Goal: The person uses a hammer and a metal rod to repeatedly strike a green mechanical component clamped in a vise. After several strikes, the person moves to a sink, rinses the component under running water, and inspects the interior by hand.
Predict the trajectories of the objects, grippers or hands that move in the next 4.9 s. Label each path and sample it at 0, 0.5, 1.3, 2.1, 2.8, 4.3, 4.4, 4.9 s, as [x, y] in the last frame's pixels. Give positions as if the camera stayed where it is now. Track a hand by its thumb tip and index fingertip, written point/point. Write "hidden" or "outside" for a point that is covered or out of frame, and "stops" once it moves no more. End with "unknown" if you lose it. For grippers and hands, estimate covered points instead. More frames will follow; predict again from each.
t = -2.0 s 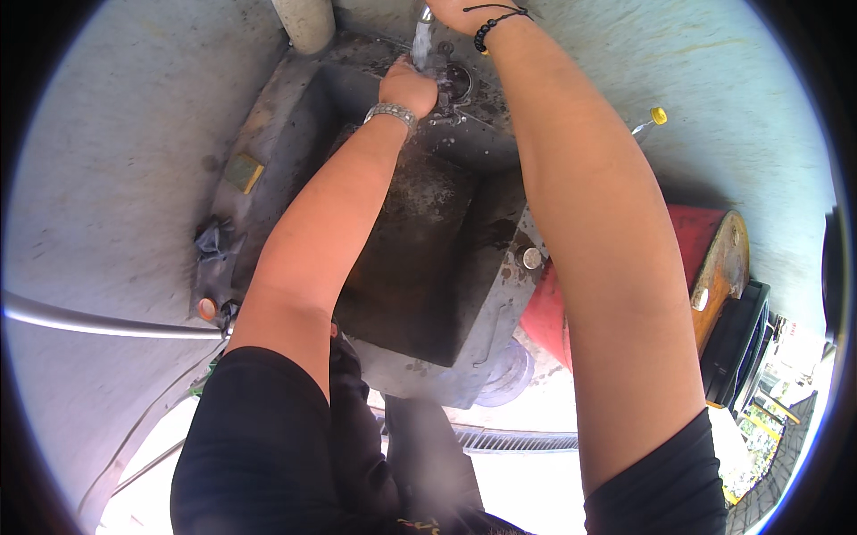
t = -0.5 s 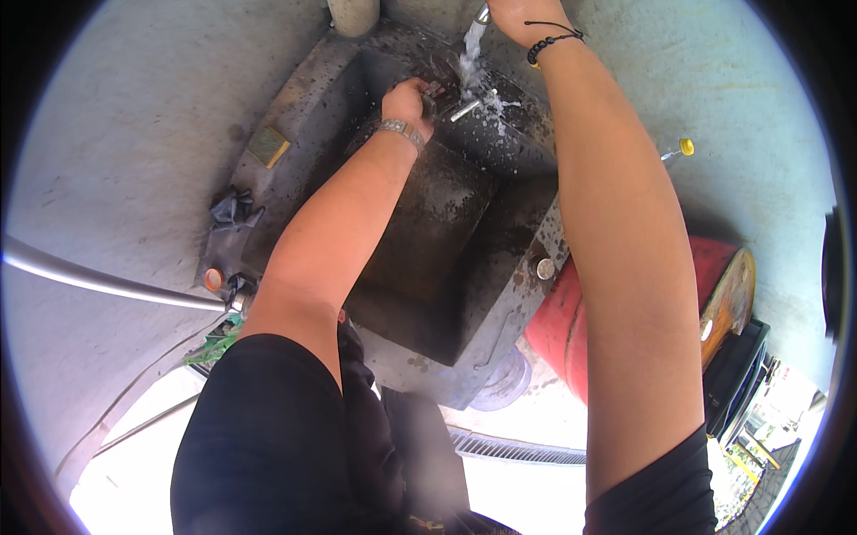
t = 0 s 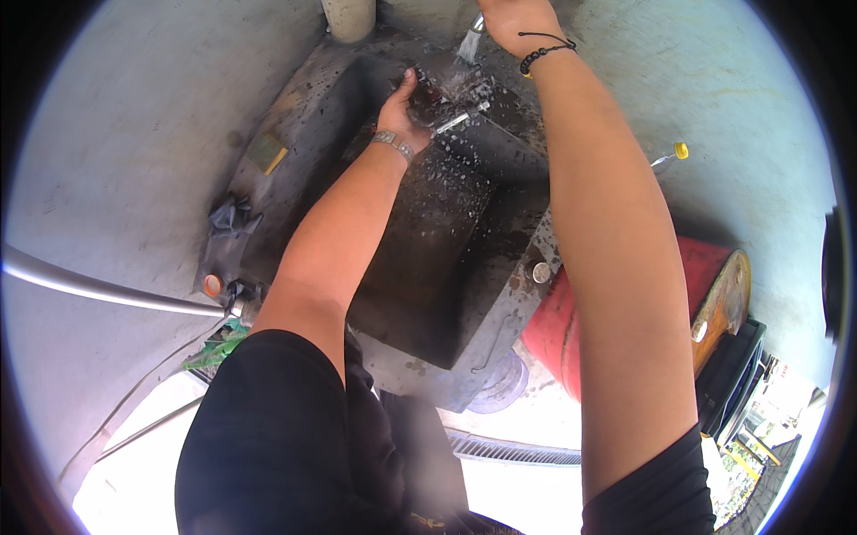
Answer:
grey metal brake caliper: [442, 96] [439, 94] [461, 75] [443, 94] [430, 105] [546, 450] [581, 505] outside
thin bent metal rod: hidden hidden hidden hidden hidden [601, 403] [632, 460] [666, 528]
chrome tap with lever handle: [479, 21] [486, 23] [480, 19] [480, 20] hidden [527, 6] stops
left hand: [411, 68]/[427, 73] [415, 81]/[435, 80] [431, 67]/[456, 61] [426, 76]/[434, 80] [447, 115]/[419, 76] [583, 534]/[577, 353] outside/[612, 405] outside/[624, 525]
right hand: outside outside outside outside outside [553, 482]/[559, 377] [597, 526]/[593, 425] outside/[623, 525]

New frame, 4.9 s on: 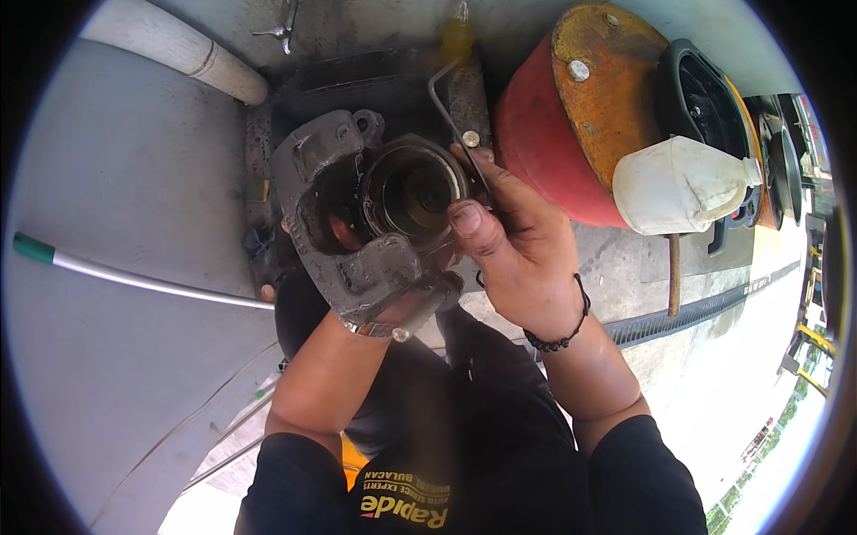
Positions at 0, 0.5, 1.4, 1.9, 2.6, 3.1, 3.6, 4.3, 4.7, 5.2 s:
grey metal brake caliper: [375, 214] [380, 226] [387, 253] [382, 246] [377, 262] [374, 252] [374, 240] [380, 269] [399, 281] [415, 300]
thin bent metal rod: [457, 131] [545, 241] [488, 204] [464, 201] [475, 208] [477, 253] [481, 244] [489, 257] [511, 312] [498, 301]
left hand: [323, 203]/[427, 160] [319, 194]/[422, 143] [316, 254]/[385, 143] [261, 302]/[350, 153] [266, 315]/[370, 146] [269, 284]/[386, 176] [265, 266]/[385, 186] [305, 283]/[411, 183] [295, 311]/[406, 187] [315, 316]/[428, 200]
right hand: [455, 206]/[453, 171] [564, 271]/[558, 247] [566, 222]/[562, 199] [543, 212]/[544, 198] [563, 232]/[576, 223] [556, 308]/[514, 257] [553, 285]/[521, 241] [556, 306]/[521, 261] [604, 385]/[548, 359] [687, 425]/[567, 408]

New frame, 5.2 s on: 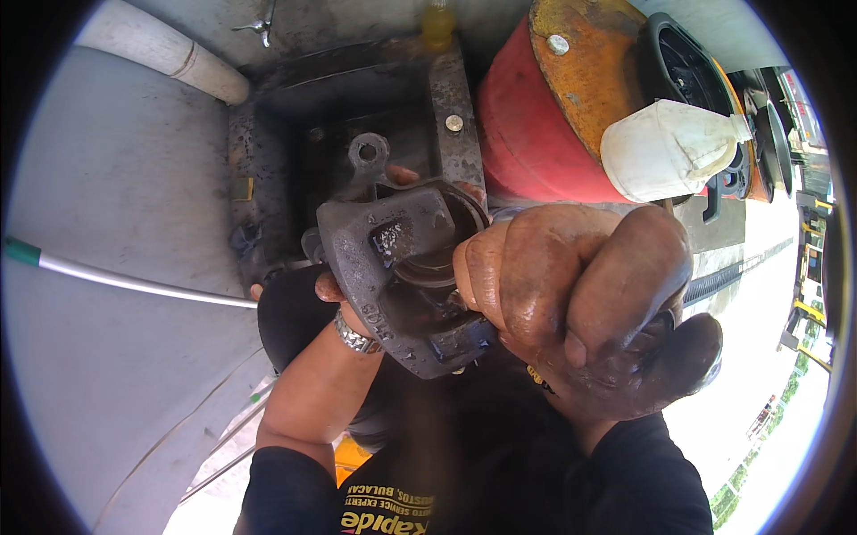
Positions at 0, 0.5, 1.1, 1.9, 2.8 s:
grey metal brake caliper: [402, 265] [397, 264] [404, 269] [386, 278] [387, 245]
thin bent metal rod: [493, 223] [472, 197] [473, 217] hidden [454, 189]
left hand: [294, 285]/[411, 163] [302, 292]/[406, 169] [315, 293]/[414, 172] [305, 278]/[407, 180] [322, 223]/[397, 170]
right hand: [747, 332]/[593, 347] [704, 310]/[606, 292] [693, 202]/[626, 218] [720, 246]/[622, 237] [714, 276]/[634, 274]

